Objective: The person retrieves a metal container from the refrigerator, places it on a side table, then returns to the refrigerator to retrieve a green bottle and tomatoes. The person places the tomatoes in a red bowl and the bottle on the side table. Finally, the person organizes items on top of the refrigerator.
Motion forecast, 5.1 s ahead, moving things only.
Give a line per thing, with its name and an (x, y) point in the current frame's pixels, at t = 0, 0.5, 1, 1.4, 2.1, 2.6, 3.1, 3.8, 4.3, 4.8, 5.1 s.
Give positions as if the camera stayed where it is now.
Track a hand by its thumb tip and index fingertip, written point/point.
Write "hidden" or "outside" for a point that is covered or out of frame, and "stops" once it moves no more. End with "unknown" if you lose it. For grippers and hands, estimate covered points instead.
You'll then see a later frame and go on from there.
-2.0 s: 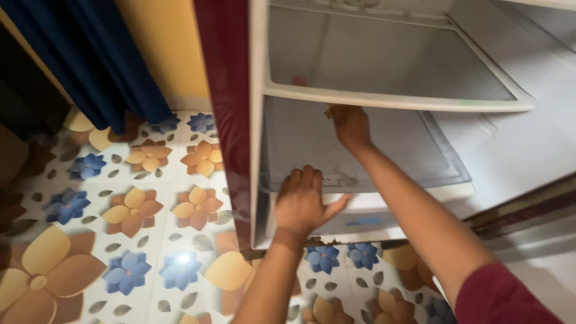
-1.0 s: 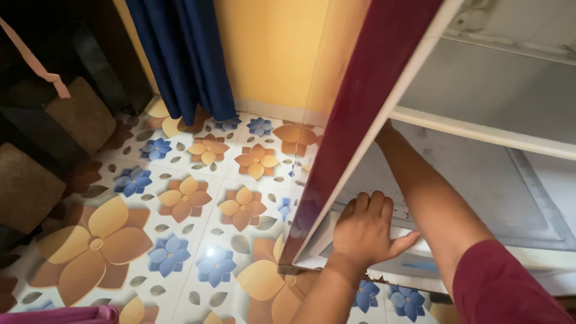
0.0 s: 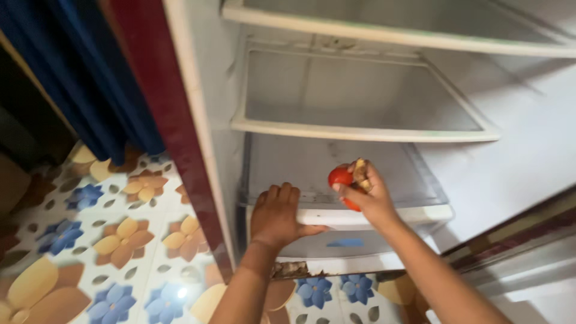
pair of red tomatoes: (346, 184) (333, 183) (440, 225) hidden hidden hidden hidden hidden hidden hidden hidden
piece of ginger: (362, 175) (348, 172) (462, 199) hidden hidden hidden hidden hidden hidden hidden hidden
clear plastic fridge drawer: (347, 221) (338, 200) (362, 178) (362, 178) hidden hidden hidden hidden hidden hidden hidden
left hand: (327, 233)/(294, 195) (318, 210)/(296, 174) (390, 244)/(386, 192) unknown
right hand: (337, 186)/(348, 171) (328, 184)/(332, 163) (457, 207)/(429, 170) unknown

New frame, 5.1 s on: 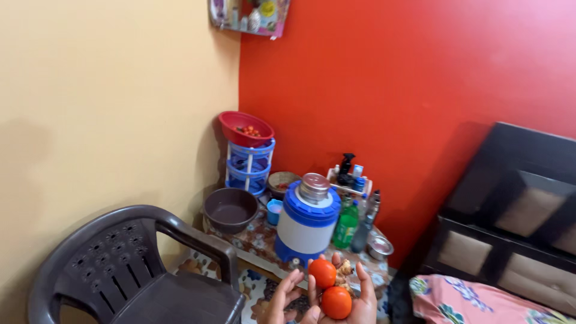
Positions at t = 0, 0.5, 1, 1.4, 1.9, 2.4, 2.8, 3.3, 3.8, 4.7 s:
pair of red tomatoes: (329, 288) (295, 195) (307, 158) (290, 148) (262, 150) (245, 136) (237, 126) (237, 126) hidden hidden
piece of ginger: (344, 273) (304, 183) (313, 148) (296, 139) (271, 133) (266, 130) (247, 129) (247, 129) hidden hidden
left hand: (312, 305)/(295, 269) (289, 202)/(278, 184) (290, 166)/(296, 172) (274, 147)/(282, 150) (256, 136)/(263, 138) (239, 124)/(245, 127) (235, 123)/(237, 129) (264, 121)/(267, 123) (334, 130)/(344, 135) outside
right hand: (360, 266)/(336, 257) (311, 175)/(298, 173) (318, 141)/(311, 141) (300, 131)/(293, 131) (272, 125)/(267, 127) (265, 122)/(264, 124) (264, 124)/(261, 127) (292, 120)/(290, 122) (366, 164)/(372, 165) outside

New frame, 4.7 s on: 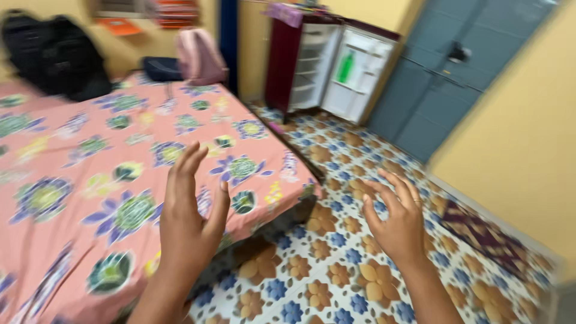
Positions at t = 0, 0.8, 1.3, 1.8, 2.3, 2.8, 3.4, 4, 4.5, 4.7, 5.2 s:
left hand: (223, 183)/(203, 149) (415, 128)/(415, 111) (460, 125)/(456, 113) (441, 98)/(435, 90) (448, 91)/(444, 84) (459, 75)/(454, 70) (407, 64)/(403, 60) (394, 54)/(390, 52) (383, 47)/(379, 44) (372, 43)/(368, 41) (356, 37)/(353, 35)
right hand: (367, 197)/(368, 181) (495, 169)/(499, 159) (533, 149)/(536, 140) (509, 116)/(511, 109) (499, 102)/(500, 96) (482, 80)/(481, 75) (436, 59)/(435, 56) (416, 50)/(416, 46) (394, 45)/(393, 42) (382, 42)/(380, 40) (355, 57)/(355, 53)

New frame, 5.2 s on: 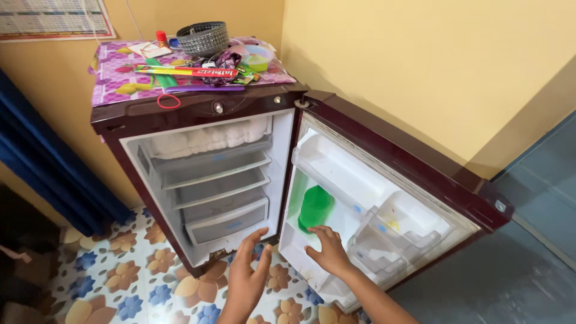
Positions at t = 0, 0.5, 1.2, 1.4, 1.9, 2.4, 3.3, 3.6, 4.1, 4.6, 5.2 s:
large green plastic bottle: (315, 209) (311, 208) (298, 215) (293, 234) outside hidden hidden hidden hidden hidden hidden
left hand: (269, 247)/(265, 228) (275, 230)/(272, 217) (272, 223)/(267, 214) (273, 245)/(256, 230) outside unknown
right hand: (307, 248)/(310, 227) (313, 191)/(327, 184) (297, 210)/(299, 207) (294, 223)/(295, 218) outside/(217, 311) unknown

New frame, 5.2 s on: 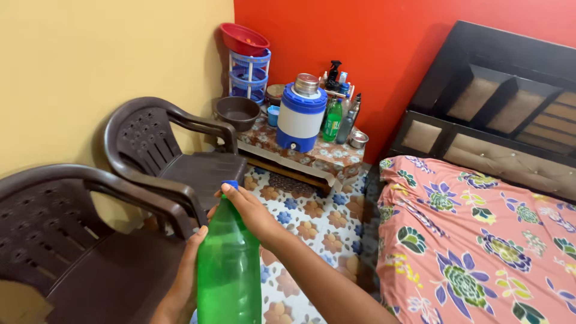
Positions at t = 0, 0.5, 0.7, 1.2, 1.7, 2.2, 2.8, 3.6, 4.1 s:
large green plastic bottle: (229, 265) (250, 162) (255, 132) (297, 111) (344, 99) (349, 78) (348, 92) (341, 115) (346, 91)
left hand: (202, 229)/(234, 239) (234, 128)/(252, 139) (243, 103)/(260, 115) (288, 92)/(299, 101) (336, 85)/(346, 93) (345, 69)/(352, 78) (350, 102)/(345, 93) (341, 123)/(335, 117) (348, 96)/(338, 88)
right hand: (226, 184)/(216, 197) (244, 112)/(243, 112) (254, 90)/(254, 91) (298, 76)/(298, 79) (346, 74)/(344, 77) (352, 56)/(351, 62) (346, 87)/(347, 85) (344, 111)/(340, 107) (343, 85)/(340, 81)

